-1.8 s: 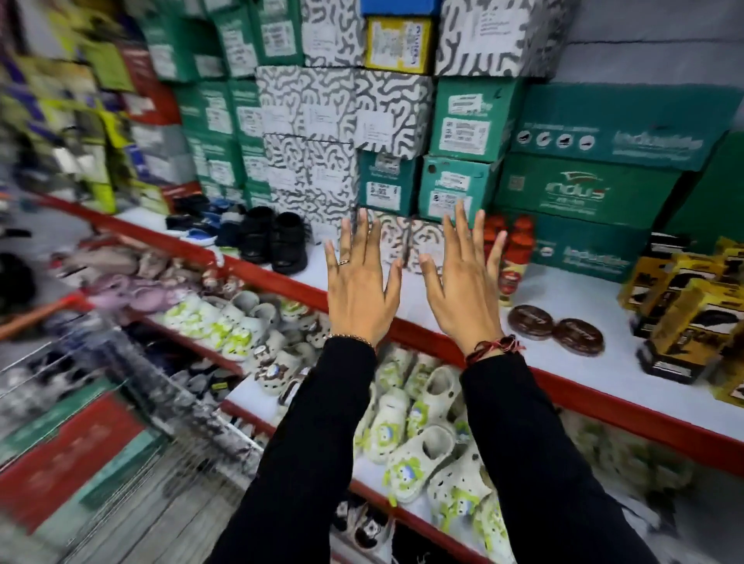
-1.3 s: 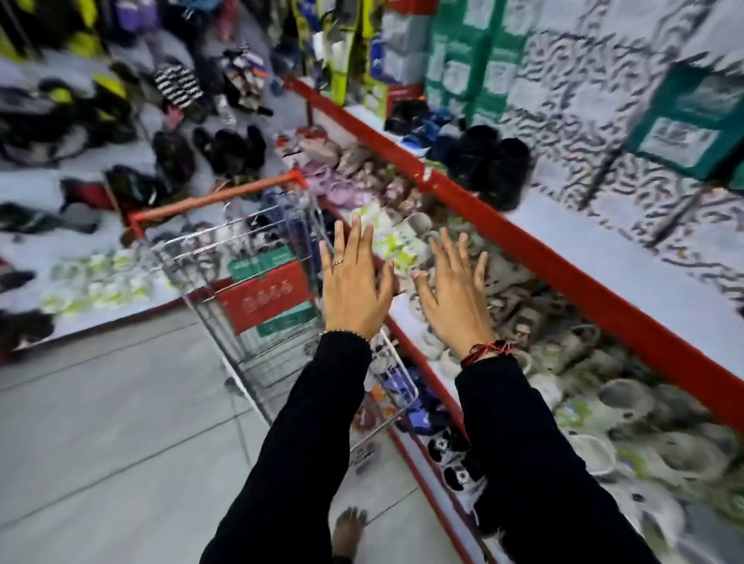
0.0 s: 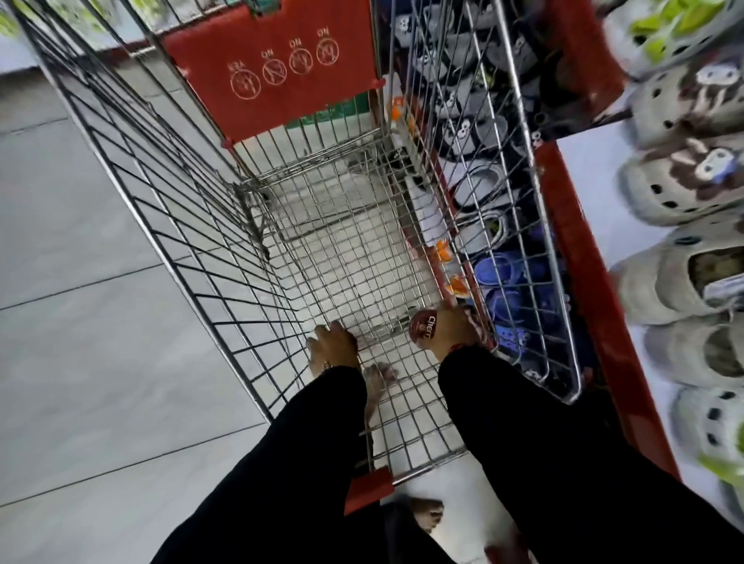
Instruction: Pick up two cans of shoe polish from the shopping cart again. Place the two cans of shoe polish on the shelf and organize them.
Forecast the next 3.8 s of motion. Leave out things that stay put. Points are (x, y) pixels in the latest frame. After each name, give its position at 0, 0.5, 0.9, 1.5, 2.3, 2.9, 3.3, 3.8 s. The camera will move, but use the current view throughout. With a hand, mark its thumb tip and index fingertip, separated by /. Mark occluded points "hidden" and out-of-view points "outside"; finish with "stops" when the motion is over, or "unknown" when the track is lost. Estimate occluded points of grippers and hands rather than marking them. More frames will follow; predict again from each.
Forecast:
round maroon Cherry shoe polish tin: (425, 328) (429, 316) (474, 290) hidden hidden hidden hidden hidden
round maroon Cherry shoe polish tin: hidden (364, 340) (388, 308) hidden hidden hidden hidden hidden
left hand: (339, 338)/(337, 331) (353, 331)/(344, 333) (370, 318)/(363, 322) unknown
right hand: (416, 345)/(442, 314) (439, 320)/(454, 309) (491, 313)/(501, 302) unknown

